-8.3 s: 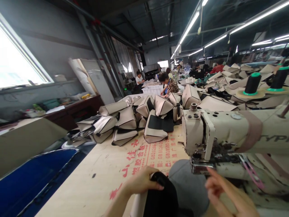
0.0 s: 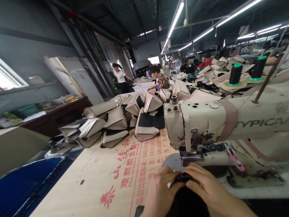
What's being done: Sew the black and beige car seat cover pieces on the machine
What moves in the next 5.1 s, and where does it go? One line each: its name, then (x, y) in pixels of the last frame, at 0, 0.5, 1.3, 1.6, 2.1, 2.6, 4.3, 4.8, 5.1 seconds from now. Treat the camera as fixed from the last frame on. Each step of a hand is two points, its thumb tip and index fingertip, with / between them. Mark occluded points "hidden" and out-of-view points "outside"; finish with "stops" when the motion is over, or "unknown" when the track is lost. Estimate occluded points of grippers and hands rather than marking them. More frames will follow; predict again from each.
black and beige fabric piece: (185, 200) (185, 205) (178, 205) (181, 207) (183, 203) (182, 210) (151, 167) (149, 175) (150, 175)
left hand: (182, 184)/(185, 178) (182, 180)/(183, 188) (180, 171)/(175, 181) (173, 185)/(179, 176) (173, 178)/(181, 175) (167, 190)/(180, 176) (175, 159)/(178, 158) (179, 162)/(178, 158) (177, 154)/(175, 156)
right hand: (186, 183)/(182, 177) (184, 189)/(183, 190) (184, 182)/(182, 182) (184, 180)/(184, 182) (182, 181)/(180, 179) (184, 178)/(184, 182) (183, 159)/(178, 162) (182, 165)/(177, 167) (181, 164)/(177, 174)

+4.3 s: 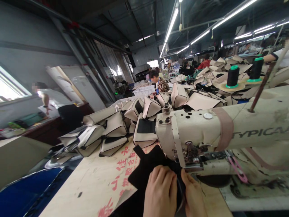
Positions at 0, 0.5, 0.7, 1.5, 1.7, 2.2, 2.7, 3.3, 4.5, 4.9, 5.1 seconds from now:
black and beige fabric piece: (147, 181) (145, 189) (146, 189) (144, 195) (146, 203) (178, 215) (172, 212) outside (158, 186) (149, 188) (149, 189)
left hand: (171, 171)/(175, 170) (177, 173)/(176, 168) (175, 164)/(174, 166) (165, 147)/(167, 149) (162, 177)/(168, 174) (169, 190)/(177, 183) (167, 186)/(171, 190) (153, 211)/(168, 196) unknown
right hand: (181, 170)/(177, 173) (180, 177)/(176, 178) (179, 176)/(176, 186) (175, 186)/(177, 199) (176, 187)/(177, 199) (177, 184)/(177, 191) (178, 188)/(173, 185) (173, 191)/(172, 198) (182, 170)/(176, 169) (182, 172)/(178, 171) (180, 173)/(176, 171)

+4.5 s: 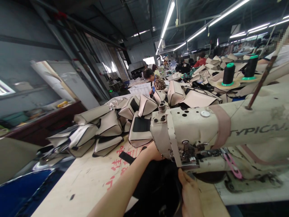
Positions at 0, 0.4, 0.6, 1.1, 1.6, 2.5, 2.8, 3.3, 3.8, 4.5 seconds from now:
black and beige fabric piece: (154, 188) (145, 191) (145, 191) (147, 192) (146, 190) (145, 193) (146, 192) (146, 190) (146, 192) (142, 189)
right hand: (179, 170)/(174, 169) (179, 173)/(175, 172) (177, 174)/(174, 171) (178, 175)/(178, 175) (180, 171)/(177, 174) (178, 170)/(180, 182) (189, 168)/(187, 178) (178, 171)/(180, 181) (179, 171)/(184, 182) (178, 169)/(183, 179)

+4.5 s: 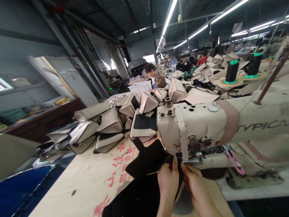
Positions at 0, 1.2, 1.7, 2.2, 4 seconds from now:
black and beige fabric piece: (144, 184) (144, 183) (144, 185) (145, 187) (142, 172)
left hand: (175, 159)/(177, 169) (173, 159)/(175, 167) (173, 159)/(175, 169) (173, 159)/(176, 170) (171, 156)/(172, 158)

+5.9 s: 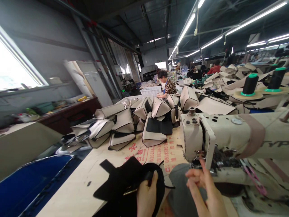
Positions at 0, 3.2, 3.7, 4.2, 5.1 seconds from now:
black and beige fabric piece: (131, 190) hidden hidden outside (199, 214)
left hand: (156, 173)/(157, 184) (187, 176)/(185, 176) (171, 172)/(170, 163) outside/(190, 215) (187, 199)/(193, 189)

